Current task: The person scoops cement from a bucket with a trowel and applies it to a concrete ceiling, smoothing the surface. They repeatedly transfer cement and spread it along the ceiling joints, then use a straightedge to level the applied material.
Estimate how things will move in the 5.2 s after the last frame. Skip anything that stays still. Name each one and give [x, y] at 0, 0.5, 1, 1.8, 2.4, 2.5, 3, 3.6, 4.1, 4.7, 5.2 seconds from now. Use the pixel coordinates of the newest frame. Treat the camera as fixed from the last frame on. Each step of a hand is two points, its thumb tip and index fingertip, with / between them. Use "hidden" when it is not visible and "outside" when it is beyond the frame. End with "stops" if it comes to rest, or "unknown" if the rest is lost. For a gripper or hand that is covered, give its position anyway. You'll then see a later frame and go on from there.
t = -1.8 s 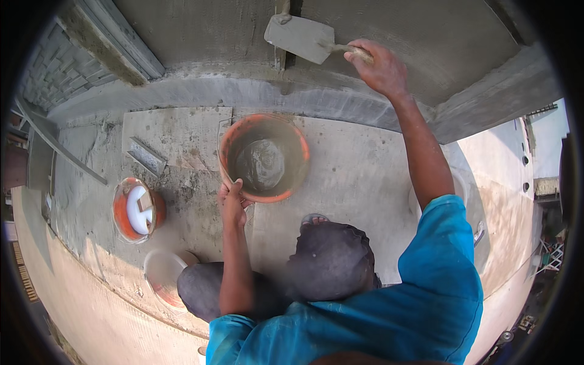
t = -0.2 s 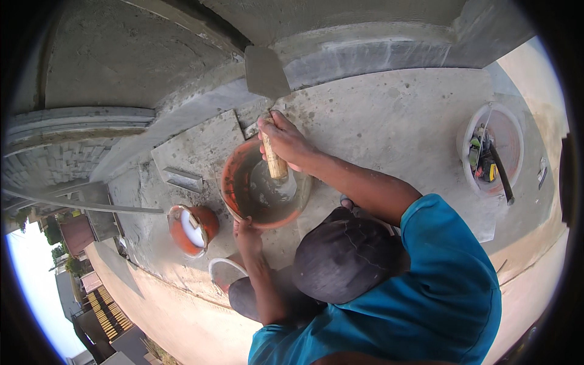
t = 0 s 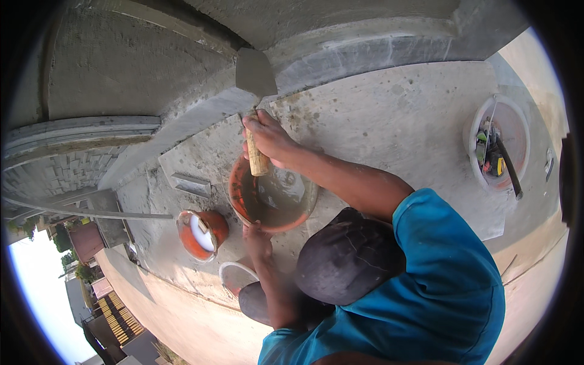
metal trowel with wooden handle: [257, 89] [229, 73] [187, 56] [278, 95] [251, 77] [247, 75] [261, 77] [253, 77] [235, 69] [221, 59] [250, 72]
right hand: [243, 119]/[246, 125] [214, 109]/[217, 114] [167, 99]/[175, 105] [290, 132]/[300, 115] [263, 106]/[281, 88] [256, 105]/[274, 87] [275, 108]/[291, 89] [266, 97]/[283, 79] [251, 99]/[270, 74] [233, 91]/[252, 68] [262, 97]/[281, 79]

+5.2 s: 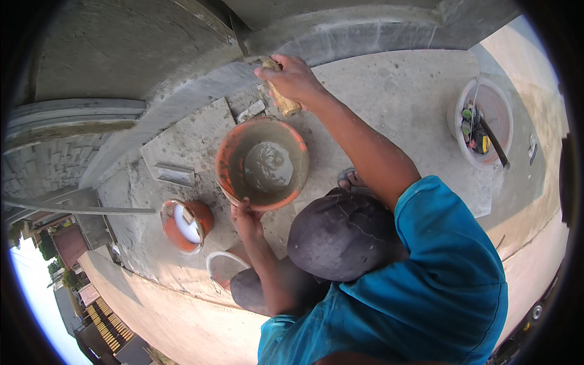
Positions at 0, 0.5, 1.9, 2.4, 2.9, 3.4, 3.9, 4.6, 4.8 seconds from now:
metal trowel with wooden handle: [244, 50] [219, 30] [225, 29] [216, 27] [167, 16] outside [124, 32] [185, 19] [152, 2]
orange bucket of cement: [262, 164] [263, 164] [265, 159] [259, 241] [232, 299] [188, 266] [169, 244] [175, 261] [183, 262]
left hand: [246, 199]/[241, 190] [246, 199]/[242, 188] [256, 196]/[250, 187] [240, 286]/[240, 279] [206, 351]/[204, 334] [158, 329]/[156, 303] [139, 306]/[133, 288] [145, 315]/[136, 306] [145, 314]/[144, 297]
right hand: [256, 73]/[273, 60] [231, 58]/[250, 40] [239, 56]/[265, 44] [221, 58]/[244, 57] [165, 40]/[214, 35] [102, 17]/[167, 5] [116, 59]/[200, 31] [196, 33]/[238, 32] [153, 13]/[211, 8]

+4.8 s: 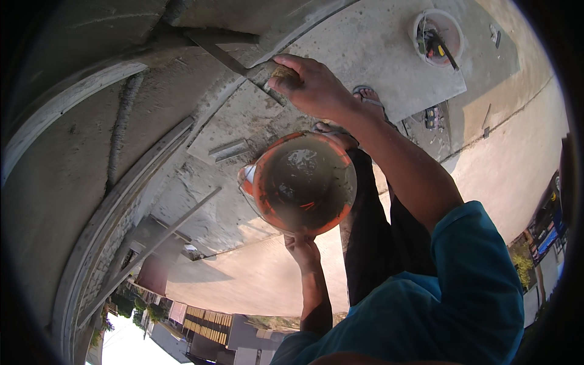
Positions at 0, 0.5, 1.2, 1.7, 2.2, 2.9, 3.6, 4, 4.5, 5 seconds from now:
metal trowel with wooden handle: [237, 68] [223, 92] [271, 66] [256, 78] [247, 79] [221, 97] [341, 175] [332, 246] [337, 255] [361, 289]
orange bucket of cement: [305, 184] [304, 184] [305, 190] [300, 191] [297, 193] [294, 194] [247, 236] [264, 267] [266, 270] [288, 212]
left hand: [300, 228]/[292, 221] [303, 226]/[297, 226] [302, 229]/[297, 224] [301, 232]/[294, 225] [296, 233]/[289, 225] [291, 233]/[286, 232] [266, 270]/[246, 254] [267, 290]/[242, 277] [267, 299]/[211, 284] [281, 286]/[250, 274]
right hand: [270, 83]/[279, 61] [278, 117]/[280, 86] [279, 88]/[288, 72] [274, 115]/[282, 93] [276, 129]/[283, 102] [260, 155]/[271, 127] [371, 230]/[386, 201] [381, 274]/[384, 245] [389, 275]/[394, 245] [406, 304]/[411, 285]

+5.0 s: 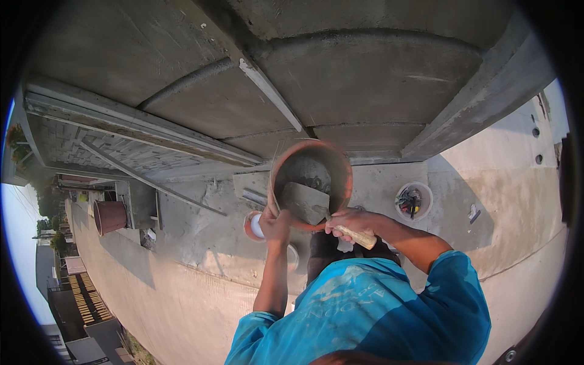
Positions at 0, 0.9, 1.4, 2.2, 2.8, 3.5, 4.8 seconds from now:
metal trowel with wooden handle: [317, 208] [240, 62] [284, 178] [259, 65] [246, 56] [232, 52] [301, 97]
orange bucket of cement: [310, 184] [256, 218] [258, 209] [258, 219] [254, 219] [256, 215] [272, 197]
left hand: [283, 213]/[280, 200] [239, 246]/[235, 240] [242, 236]/[237, 228] [244, 247]/[238, 240] [241, 249]/[235, 242] [242, 246]/[236, 237] [258, 226]/[254, 219]
right hand: [327, 227]/[329, 233] [230, 91]/[242, 91] [277, 194]/[281, 178] [280, 82]/[288, 73] [267, 71]/[277, 64] [257, 67]/[264, 61] [338, 111]/[339, 96]

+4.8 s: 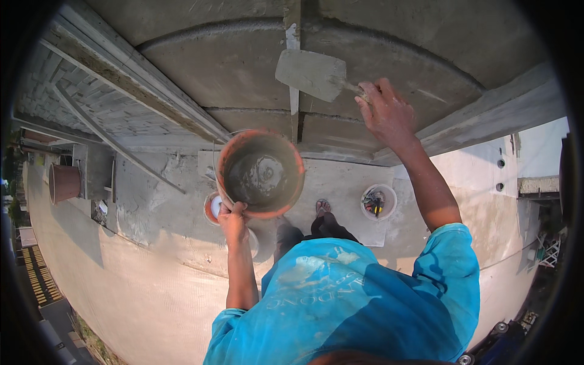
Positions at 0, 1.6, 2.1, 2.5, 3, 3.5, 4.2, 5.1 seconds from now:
metal trowel with wooden handle: [327, 79] [289, 200] [296, 147] outside outside outside hidden outside
orange bucket of cement: [261, 174] [274, 174] [255, 174] [251, 179] [245, 183] [249, 182] [248, 183] [255, 180]
left hand: [242, 204]/[238, 196] [257, 203]/[244, 177] [244, 201]/[240, 193] [230, 210]/[226, 203] [225, 215]/[221, 209] [228, 212]/[224, 208] [230, 213]/[226, 208] [238, 211]/[235, 207]
right hand: [360, 102]/[363, 88] [301, 198]/[303, 194] [317, 165]/[301, 175] [335, 1]/outside outside outside outside unknown

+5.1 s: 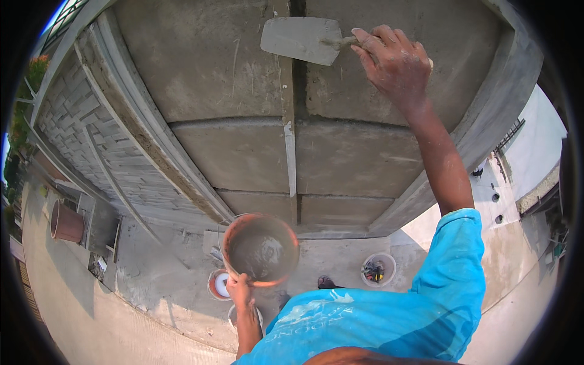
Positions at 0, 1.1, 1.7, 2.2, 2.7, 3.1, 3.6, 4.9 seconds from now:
metal trowel with wooden handle: [319, 42] [354, 12] [295, 255] [291, 261] [291, 196] [317, 14] [292, 2] [282, 243]
orange bucket of cement: [261, 250] [275, 247] [274, 234] [277, 240] [262, 237] [257, 249] [253, 251] [269, 232]
left hand: [245, 276]/[243, 273] [250, 274]/[247, 273] [257, 260]/[257, 257] [264, 261]/[253, 241] [248, 263]/[245, 257] [239, 273]/[236, 270] [235, 275]/[233, 273] [255, 261]/[252, 256]
right hand: [359, 47]/[359, 32] [382, 16]/[379, 6] [312, 239]/[316, 234] [305, 259]/[308, 264] [308, 218]/[293, 227] [324, 46]/[326, 45] [293, 17]/[312, 13] [296, 237]/[302, 234]

